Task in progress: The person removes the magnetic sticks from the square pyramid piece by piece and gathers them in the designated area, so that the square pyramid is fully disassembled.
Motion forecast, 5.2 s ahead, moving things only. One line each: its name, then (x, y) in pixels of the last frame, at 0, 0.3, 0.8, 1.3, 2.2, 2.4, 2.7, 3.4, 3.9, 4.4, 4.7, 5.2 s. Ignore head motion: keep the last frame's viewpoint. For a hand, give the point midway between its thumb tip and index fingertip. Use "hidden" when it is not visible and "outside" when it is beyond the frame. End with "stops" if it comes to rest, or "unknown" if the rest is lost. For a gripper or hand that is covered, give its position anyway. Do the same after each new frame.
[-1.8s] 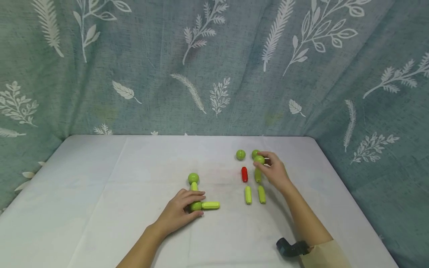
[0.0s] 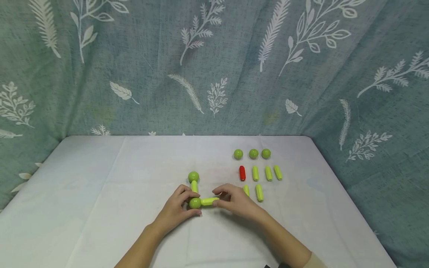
lime green magnetic stick: (210, 202) (211, 203) (219, 189) (268, 191) (271, 193) stops
green magnetic ball: (194, 177) (197, 179) (195, 177) (194, 177) (201, 182) (212, 191) (219, 204) (218, 204) (220, 205) (228, 204) (252, 181) (282, 154)
lime green magnetic stick: (194, 188) (196, 189) (195, 189) (195, 188) (199, 194) (202, 200) (203, 206) stops
green magnetic ball: (195, 203) (196, 205) (196, 203) (195, 204) (196, 210) (191, 212) (189, 209) stops
right hand: (206, 197) (193, 205) (204, 186) (255, 183) (260, 192) (259, 189) (249, 191) (204, 205) (207, 207) (215, 203) (240, 180) (272, 153)

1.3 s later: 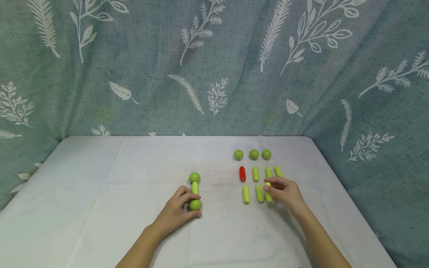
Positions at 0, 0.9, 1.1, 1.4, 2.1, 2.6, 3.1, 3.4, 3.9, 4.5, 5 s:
green magnetic ball: (194, 178) (201, 183) (212, 192) (219, 205) (218, 205) (220, 206) (228, 205) (253, 182) (283, 154) stops
lime green magnetic stick: (195, 189) (199, 195) (202, 201) (203, 207) stops
green magnetic ball: (195, 205) (196, 211) (191, 213) (189, 210) (189, 208) (190, 209) (188, 206) stops
right hand: (255, 184) (260, 193) (260, 190) (249, 191) (204, 206) (207, 208) (215, 204) (241, 181) (272, 153) (272, 153) (274, 157)

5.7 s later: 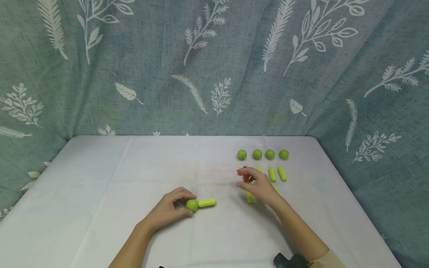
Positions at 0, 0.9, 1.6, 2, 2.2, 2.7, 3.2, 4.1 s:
lime green magnetic stick: (207, 203) (208, 204) (250, 208) (274, 203) (288, 198) (293, 197) (290, 194) (287, 194)
green magnetic ball: (192, 205) (193, 204) (204, 200) (215, 189) (219, 178) (227, 157) (228, 154) (228, 154)
left hand: (187, 206) (188, 205) (200, 200) (210, 189) (213, 176) (221, 156) (222, 153) (196, 162)
right hand: (229, 178) (193, 208) (234, 203) (258, 196) (274, 188) (280, 189) (277, 187) (277, 177)

